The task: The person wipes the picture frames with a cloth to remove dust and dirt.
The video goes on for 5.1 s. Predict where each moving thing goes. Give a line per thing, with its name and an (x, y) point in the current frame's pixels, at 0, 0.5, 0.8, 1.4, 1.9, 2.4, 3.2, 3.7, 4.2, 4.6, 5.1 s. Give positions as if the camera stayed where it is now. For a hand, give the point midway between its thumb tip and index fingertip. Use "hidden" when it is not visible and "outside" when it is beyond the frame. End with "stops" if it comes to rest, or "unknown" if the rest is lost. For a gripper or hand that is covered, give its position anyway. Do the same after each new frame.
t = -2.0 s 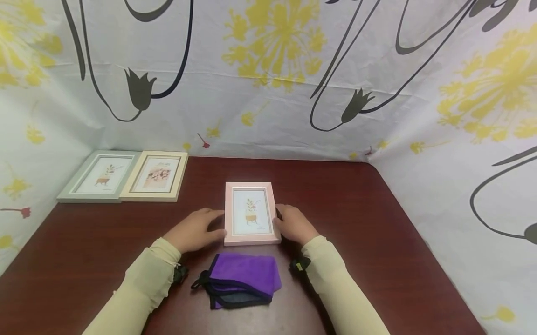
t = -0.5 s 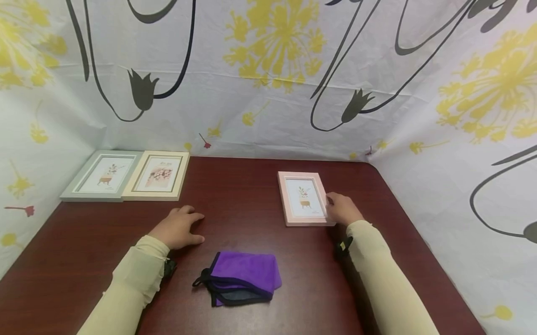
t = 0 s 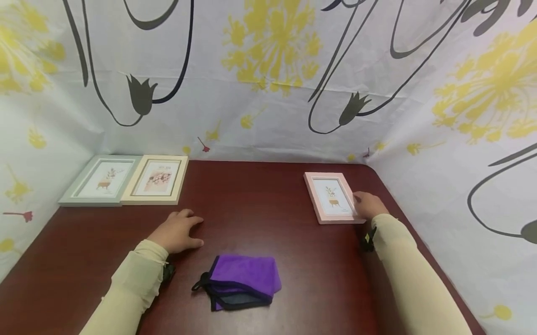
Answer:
pink picture frame: (332, 197) (356, 201) (362, 203) stops
cream picture frame: (157, 179) (157, 179) (157, 179) (157, 179) (157, 179) (157, 179) (159, 178) (166, 184) (178, 187) (180, 187) (188, 187)
right hand: (360, 196) (383, 202) (391, 207) (381, 191) (300, 209) (295, 218) (295, 218) (296, 218) (295, 218) (266, 226) (235, 284)

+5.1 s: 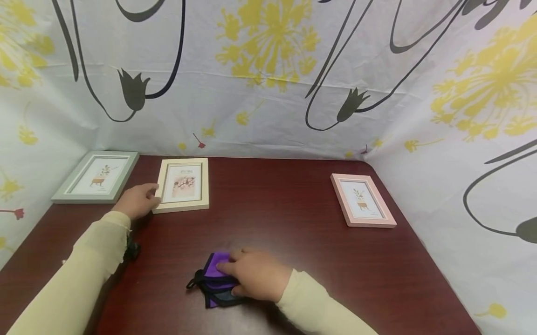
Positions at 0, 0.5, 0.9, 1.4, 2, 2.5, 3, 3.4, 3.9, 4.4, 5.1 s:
cream picture frame: (183, 184) (189, 184) (195, 186) (214, 198) (231, 213) (232, 216) (233, 216) (238, 217) (239, 217) (238, 218) (241, 223)
purple cloth with black trim: (232, 279) (230, 267) (274, 225) (301, 212) (301, 212) (300, 214) (293, 213) (291, 213) (289, 213) (281, 202) (253, 204)
left hand: (162, 193) (173, 194) (180, 198) (198, 209) (214, 224) (216, 228) (216, 226) (221, 227) (220, 227) (221, 227) (224, 234)
right hand: (229, 283) (243, 267) (283, 227) (313, 214) (313, 213) (310, 215) (303, 213) (296, 213) (295, 214) (286, 199) (260, 205)

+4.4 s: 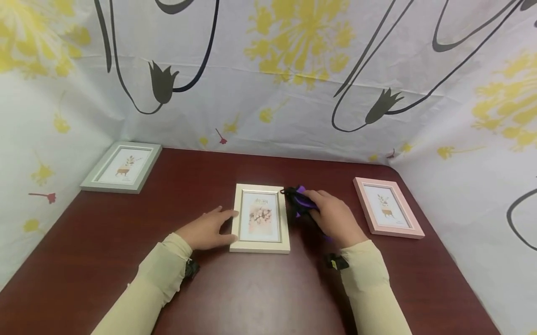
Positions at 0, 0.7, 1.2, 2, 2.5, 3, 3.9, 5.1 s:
purple cloth with black trim: (302, 204) (273, 203) (276, 206) (279, 234) (278, 214) (277, 210) (276, 211) (278, 228)
right hand: (309, 202) (282, 206) (281, 208) (289, 238) (287, 216) (285, 215) (285, 212) (289, 229)

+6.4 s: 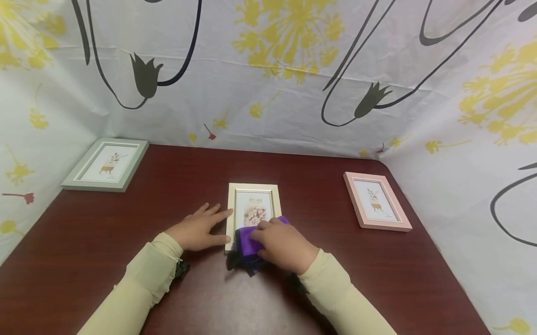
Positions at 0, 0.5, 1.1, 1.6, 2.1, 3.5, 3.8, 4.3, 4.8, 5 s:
purple cloth with black trim: (251, 245) (242, 246) (260, 247) (242, 246) (263, 246) (263, 237) (268, 238) (272, 195) (258, 191) (257, 191)
right hand: (260, 249) (251, 249) (266, 248) (249, 248) (271, 249) (260, 246) (271, 246) (281, 198) (261, 199) (259, 199)

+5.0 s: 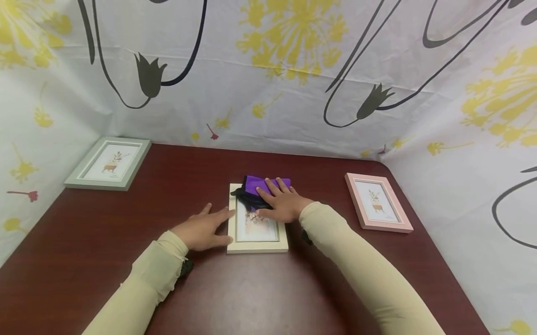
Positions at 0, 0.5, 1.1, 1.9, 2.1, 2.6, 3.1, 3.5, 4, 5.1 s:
cream picture frame: (257, 218) (256, 218) (257, 218) (257, 218) (257, 218) (257, 218) (258, 218) (257, 218) (256, 218) (252, 206)
purple cloth with black trim: (259, 191) (248, 192) (263, 191) (246, 192) (261, 191) (251, 191) (248, 194) (249, 203) (256, 208) (251, 258)
right hand: (261, 199) (248, 200) (263, 198) (247, 201) (259, 199) (252, 200) (256, 199) (264, 206) (270, 214) (269, 226)

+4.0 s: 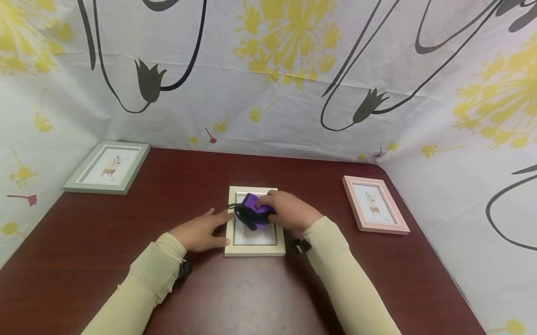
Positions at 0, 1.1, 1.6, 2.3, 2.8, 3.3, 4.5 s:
cream picture frame: (254, 221) (249, 208) stops
purple cloth with black trim: (254, 210) (249, 261) (249, 261) (249, 261) (248, 263) (238, 265) (225, 221)
left hand: (237, 227) (232, 216) (233, 218) (236, 217) (274, 271) (260, 277) (239, 231)
right hand: (268, 216) (267, 228) (278, 216) stops

